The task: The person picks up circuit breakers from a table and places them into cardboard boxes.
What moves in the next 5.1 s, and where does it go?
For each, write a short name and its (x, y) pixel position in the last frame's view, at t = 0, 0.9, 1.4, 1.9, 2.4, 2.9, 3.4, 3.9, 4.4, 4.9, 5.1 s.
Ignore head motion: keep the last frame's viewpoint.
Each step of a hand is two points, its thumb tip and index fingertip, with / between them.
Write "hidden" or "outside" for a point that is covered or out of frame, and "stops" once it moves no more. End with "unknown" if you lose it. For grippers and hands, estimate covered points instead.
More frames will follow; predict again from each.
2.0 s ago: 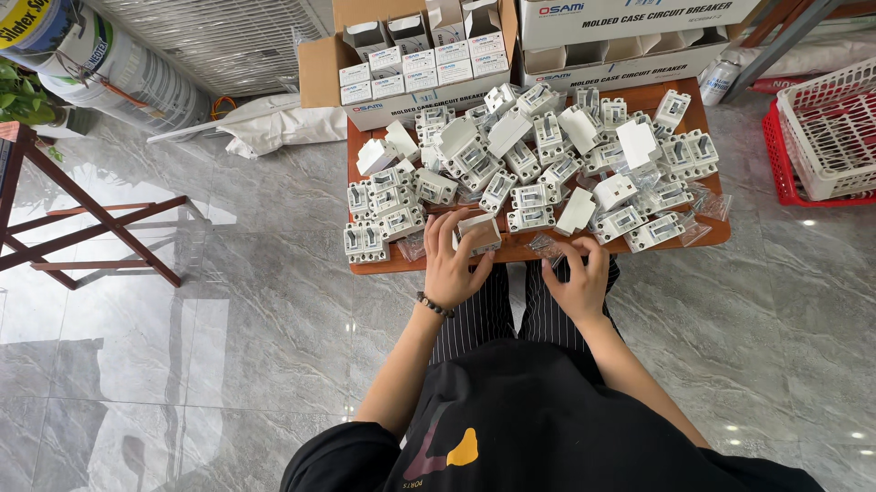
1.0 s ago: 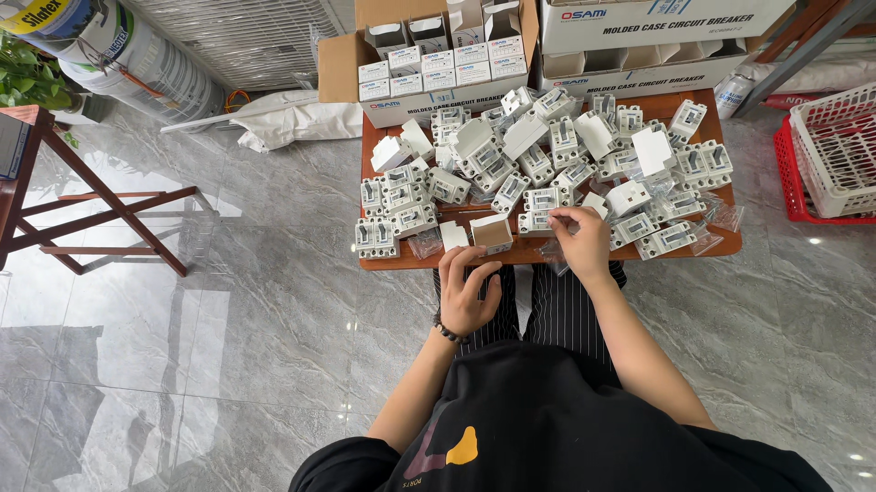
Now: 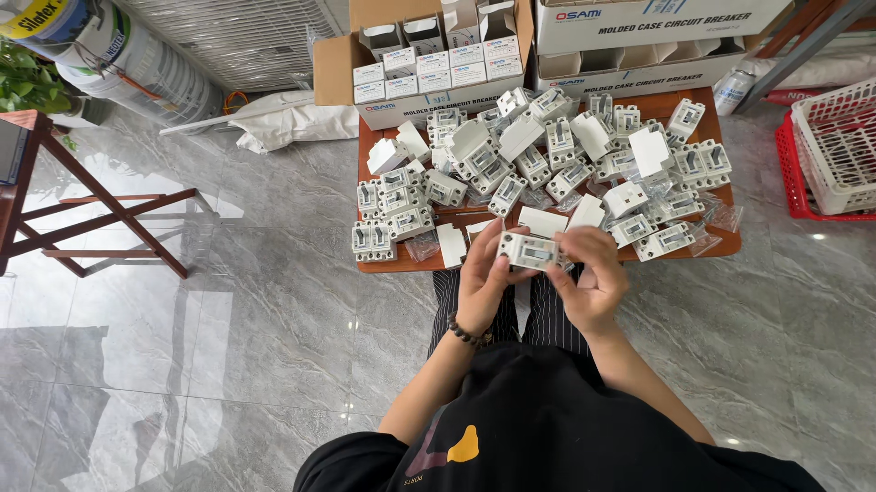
white circuit breaker (first): (534, 251) (523, 253) (528, 244) (521, 248) (532, 242) (537, 244) (536, 243) (537, 241) (520, 235) stops
left hand: (504, 260)/(498, 219) (518, 244)/(514, 227) (506, 240)/(521, 228) (538, 248)/(510, 229) (516, 253)/(521, 223) (510, 255)/(514, 209) (519, 263)/(511, 221) (514, 260)/(507, 225) (498, 257)/(487, 233) (494, 254)/(490, 245) (499, 257)/(493, 246)
right hand: (546, 262)/(561, 240) (513, 266)/(530, 233) (529, 259)/(545, 223) (521, 258)/(532, 229) (533, 257)/(551, 219) (540, 265)/(611, 206) (546, 260)/(603, 199) (546, 262)/(573, 216) (552, 264)/(557, 228) (557, 248)/(559, 235) (557, 247)/(562, 237)

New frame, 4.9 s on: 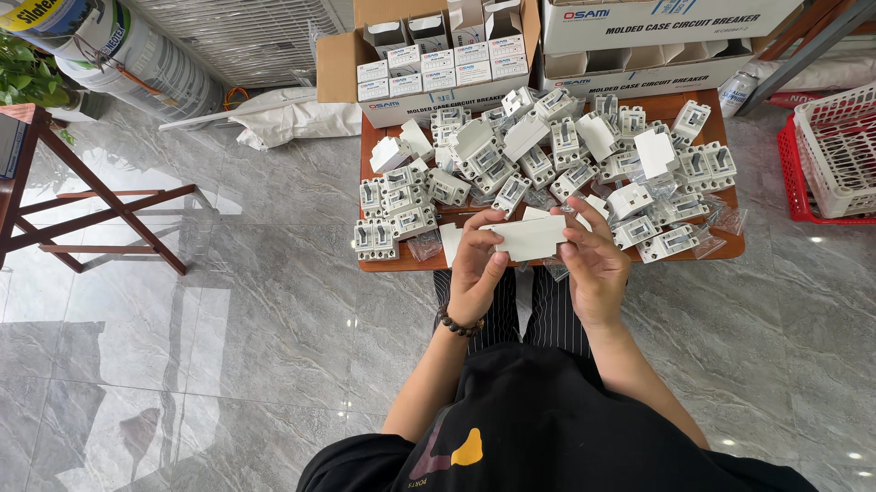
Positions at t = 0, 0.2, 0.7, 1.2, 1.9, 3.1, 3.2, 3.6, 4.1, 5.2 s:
white circuit breaker (first): (528, 238) (528, 237) (528, 244) (537, 246) (528, 242) (481, 240) (481, 241) (481, 234) (490, 234) (489, 237)
left hand: (500, 251)/(495, 242) (504, 254)/(498, 243) (511, 262)/(485, 221) (526, 272)/(513, 241) (492, 255)/(507, 234) (474, 256)/(464, 229) (476, 257)/(469, 229) (472, 248)/(477, 220) (483, 244)/(493, 227) (480, 244)/(491, 237)
right hand: (564, 246)/(565, 233) (563, 244)/(568, 235) (548, 255)/(561, 222) (543, 251)/(561, 221) (550, 257)/(544, 256) (505, 245)/(506, 240) (509, 244)/(503, 239) (511, 243)/(506, 223) (511, 246)/(504, 220) (513, 244)/(506, 233)

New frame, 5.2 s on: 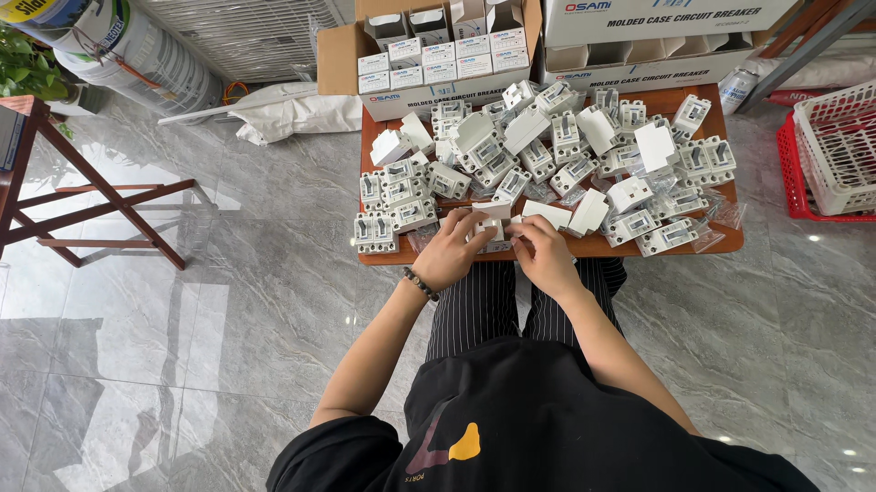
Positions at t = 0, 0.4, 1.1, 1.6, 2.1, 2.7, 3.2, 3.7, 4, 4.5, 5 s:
small clear bag of screws: hidden hidden (554, 254) (552, 259) (519, 225) (533, 226) (532, 225) (526, 247) (534, 260) (539, 259) (521, 244)
left hand: (480, 238)/(491, 231) (490, 249)/(491, 234) (483, 253)/(489, 233) (543, 263)/(546, 235) (520, 235)/(495, 220) (524, 236)/(499, 193) (531, 243)/(503, 194) (528, 245)/(534, 241) (521, 247)/(535, 255) (534, 248)/(513, 216) (508, 224)/(498, 218)
right hand: (513, 238)/(506, 227) (512, 237)/(503, 228) (564, 257)/(564, 255) (547, 264)/(555, 275) (542, 243)/(555, 235) (545, 242)/(555, 240) (545, 245)/(556, 239) (568, 236)/(545, 235) (558, 243)/(557, 220) (547, 242)/(577, 206) (524, 253)/(535, 230)

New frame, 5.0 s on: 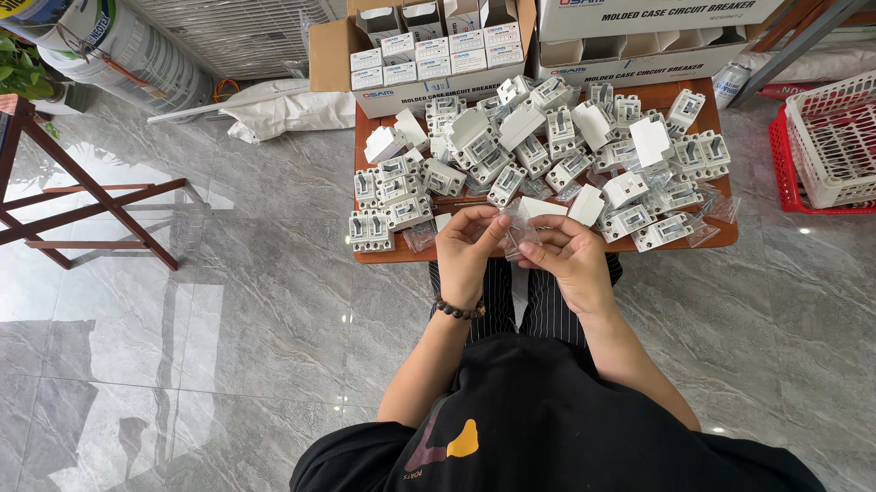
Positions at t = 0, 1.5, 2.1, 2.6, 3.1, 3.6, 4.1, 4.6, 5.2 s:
small clear bag of screws: (517, 236) (495, 232) (485, 231) (481, 230) (481, 230) hidden hidden hidden hidden
left hand: (505, 216)/(494, 210) (493, 232)/(490, 231) (500, 248)/(497, 231) (460, 241)/(459, 233) (474, 232)/(461, 211) (479, 242)/(484, 228) (477, 238)/(482, 233) (476, 242)/(481, 239) (483, 242)/(482, 237)
right hand: (521, 246)/(531, 222) (505, 238)/(508, 224) (506, 234)/(510, 207) (502, 237)/(493, 221) (499, 231)/(508, 202) (498, 235)/(497, 215) (499, 234)/(496, 219) (495, 245)/(491, 235) (494, 241)/(492, 236)

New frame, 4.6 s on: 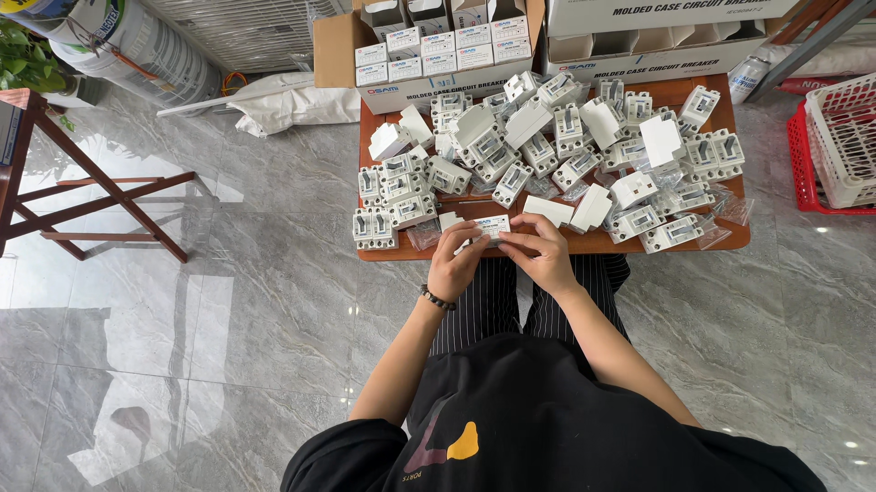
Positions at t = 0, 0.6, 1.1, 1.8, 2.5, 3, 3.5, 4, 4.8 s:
small white product box (first): (491, 230) (499, 227) (464, 91) outside outside (475, 10) stops
small white product box (second): (506, 7) (506, 7) (506, 7) (506, 7) (506, 7) (506, 7) (506, 7) (506, 7) (482, 4)
left hand: (483, 240)/(489, 237) (490, 240)/(490, 235) (450, 89)/(455, 60) outside outside (482, 27)/(477, 21) (400, 58)/(407, 30) (389, 54)/(403, 43) outside
right hand: (502, 244)/(499, 234) (502, 239)/(500, 234) (524, 261)/(520, 247) (529, 256)/(523, 248) stops

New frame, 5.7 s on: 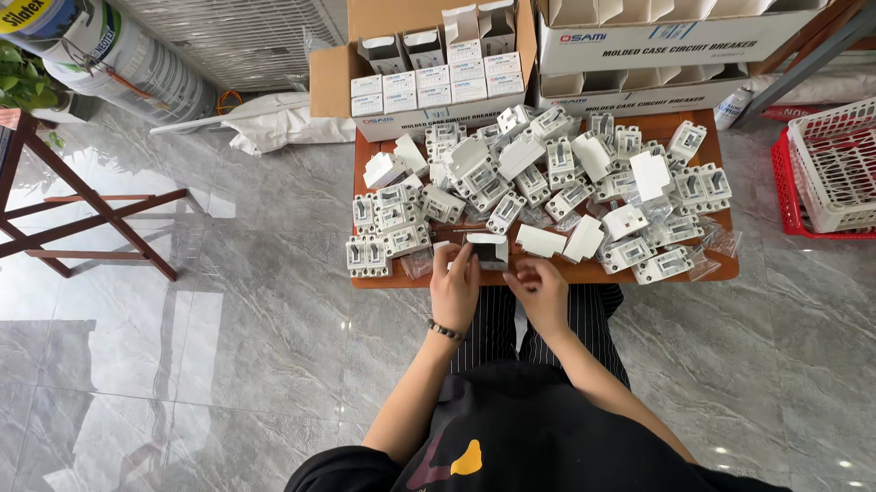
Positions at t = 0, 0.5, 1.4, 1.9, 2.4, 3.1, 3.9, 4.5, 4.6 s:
white circuit breaker (second): (443, 256) (445, 259) (443, 282) (509, 260) (537, 249) (545, 250) (530, 255) (540, 248) (542, 249)
left hand: (471, 257)/(469, 245) (466, 249)/(465, 233) (461, 290)/(437, 290) (473, 257)/(491, 246) (534, 245)/(515, 206) (512, 240)/(533, 216) (548, 253)/(519, 237) (500, 247)/(510, 212) (499, 245)/(516, 214)
right hand: (507, 274)/(518, 264) (498, 257)/(508, 252) (499, 280)/(502, 272) (517, 294)/(535, 225) (543, 265)/(559, 222) (549, 262)/(560, 228) (538, 267)/(546, 235) (547, 263)/(567, 226) (543, 264)/(568, 228)

